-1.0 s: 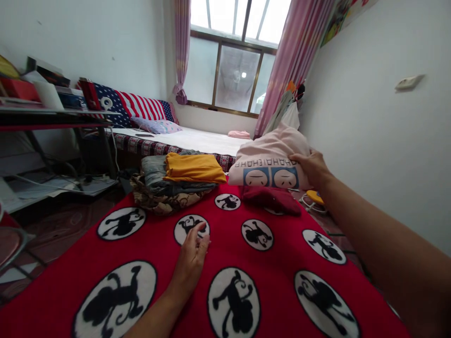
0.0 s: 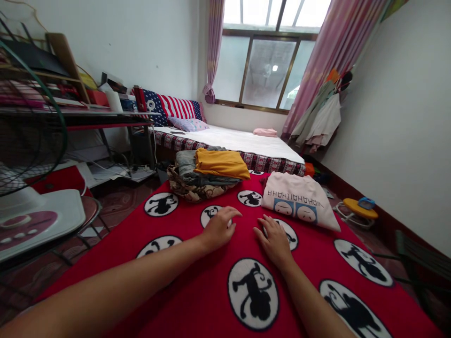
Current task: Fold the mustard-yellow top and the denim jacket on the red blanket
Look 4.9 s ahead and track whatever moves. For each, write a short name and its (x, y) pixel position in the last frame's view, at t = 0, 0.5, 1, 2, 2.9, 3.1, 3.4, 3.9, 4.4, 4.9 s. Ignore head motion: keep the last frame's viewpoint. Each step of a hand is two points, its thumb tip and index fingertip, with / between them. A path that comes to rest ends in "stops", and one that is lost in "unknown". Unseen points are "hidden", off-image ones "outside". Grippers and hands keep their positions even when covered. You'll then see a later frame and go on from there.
mustard-yellow top: (221, 163) (227, 163) (232, 205) (230, 282) (280, 287) (283, 290) (278, 283) (275, 280) (287, 284) (295, 290)
left hand: (233, 219)/(242, 213) (220, 171)/(216, 161) (250, 272)/(263, 252) (214, 232)/(221, 224) (240, 248)/(246, 226) (231, 245)/(237, 235) (193, 224)/(195, 208) (212, 262)/(222, 238) (211, 253)/(213, 254) (245, 206)/(247, 199)
right hand: (256, 227)/(258, 219) (257, 225)/(257, 221) (279, 218)/(272, 212) (235, 243)/(236, 252) (263, 261)/(263, 234) (285, 261)/(273, 236) (327, 303)/(313, 291) (262, 242)/(271, 221) (310, 222)/(303, 224) (310, 231)/(290, 228)

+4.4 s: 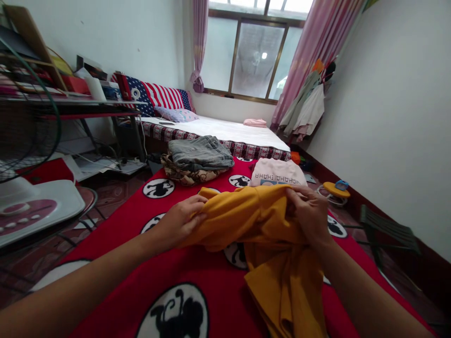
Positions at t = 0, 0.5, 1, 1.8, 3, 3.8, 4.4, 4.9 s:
mustard-yellow top: (266, 235) (271, 235) (271, 242) (225, 259) (240, 252) (235, 262) (233, 256) (235, 257)
left hand: (208, 215)/(209, 218) (233, 175)/(235, 173) (240, 251)/(261, 232) unknown
right hand: (284, 189)/(279, 192) (283, 194)/(269, 195) (280, 215)/(283, 208) (309, 214)/(310, 206) (321, 283)/(283, 266) (317, 292)/(301, 278) (284, 204)/(284, 198) (281, 193)/(281, 190)

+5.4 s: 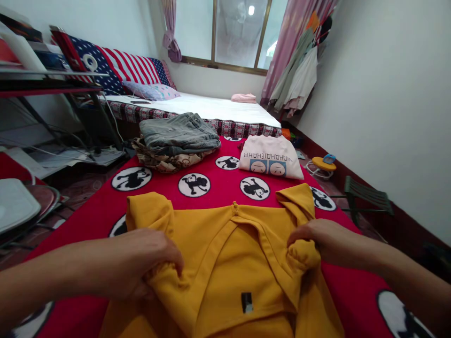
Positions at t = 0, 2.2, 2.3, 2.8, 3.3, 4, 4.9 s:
mustard-yellow top: (229, 268) (235, 241) (236, 240) (227, 236) (225, 226) (225, 228) (231, 230)
left hand: (151, 277)/(180, 264) (210, 186)/(196, 162) (210, 187)/(199, 164) (205, 156)/(212, 151) (178, 193)/(179, 184) (165, 188)/(163, 183) (154, 246)/(154, 214)
right hand: (303, 248)/(292, 244) (260, 181)/(279, 165) (258, 182)/(275, 167) (264, 154)/(269, 150) (259, 253)/(258, 257) (225, 216)/(223, 214) (292, 193)/(300, 182)

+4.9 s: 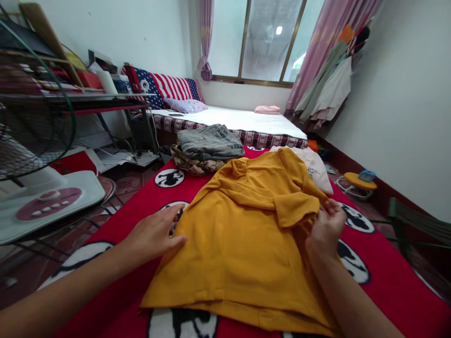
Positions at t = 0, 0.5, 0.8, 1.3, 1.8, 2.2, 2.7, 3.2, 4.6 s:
mustard-yellow top: (252, 235) (252, 234) (273, 235) (270, 233) (275, 222) (271, 218) (270, 217) (273, 220) (267, 236)
left hand: (186, 236)/(187, 209) (193, 246)/(183, 249) (242, 270)/(241, 270) (248, 209)/(251, 195) (252, 218)/(249, 202) stops
right hand: (319, 206)/(329, 195) (265, 185)/(261, 181) (290, 171)/(285, 165) (280, 187)/(280, 177) (283, 176)/(280, 175) (250, 166)/(250, 169) (244, 158)/(252, 167) (256, 169)/(258, 170) (265, 238)/(244, 225)

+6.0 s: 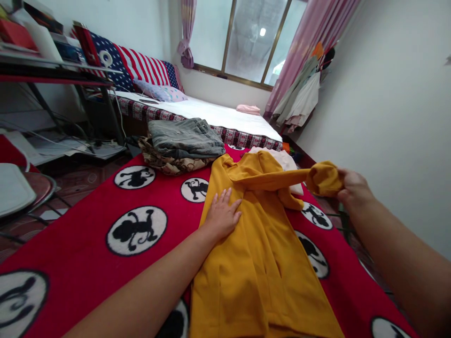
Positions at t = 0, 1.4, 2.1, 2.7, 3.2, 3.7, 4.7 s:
left hand: (241, 213)/(241, 200) (227, 198)/(228, 188) (230, 195)/(233, 186) (224, 197)/(230, 188) (220, 184)/(224, 182) (223, 186)/(227, 184) (231, 197)/(233, 194)
right hand: (335, 164)/(324, 162) (241, 238)/(256, 259) (254, 180)/(255, 176) (267, 260)/(243, 245) outside/(268, 331) (277, 198)/(282, 190) (287, 184)/(291, 196)

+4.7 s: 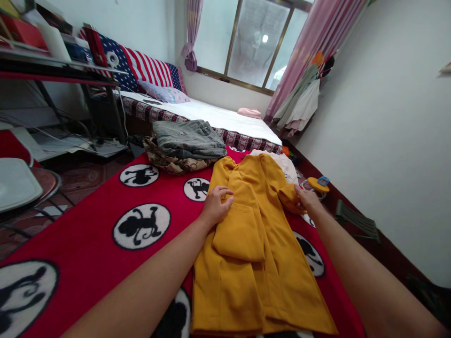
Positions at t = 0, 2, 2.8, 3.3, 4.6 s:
mustard-yellow top: (252, 241) (245, 241) (243, 240) (231, 228) (235, 226)
left hand: (232, 198)/(234, 195) (179, 176)/(184, 168) (230, 187)/(227, 186) (223, 141)/(222, 139) (243, 213)/(246, 201)
right hand: (286, 186)/(289, 198) (272, 222)/(271, 213) (290, 259)/(289, 244) (247, 303)/(238, 264) (249, 161)/(253, 154)

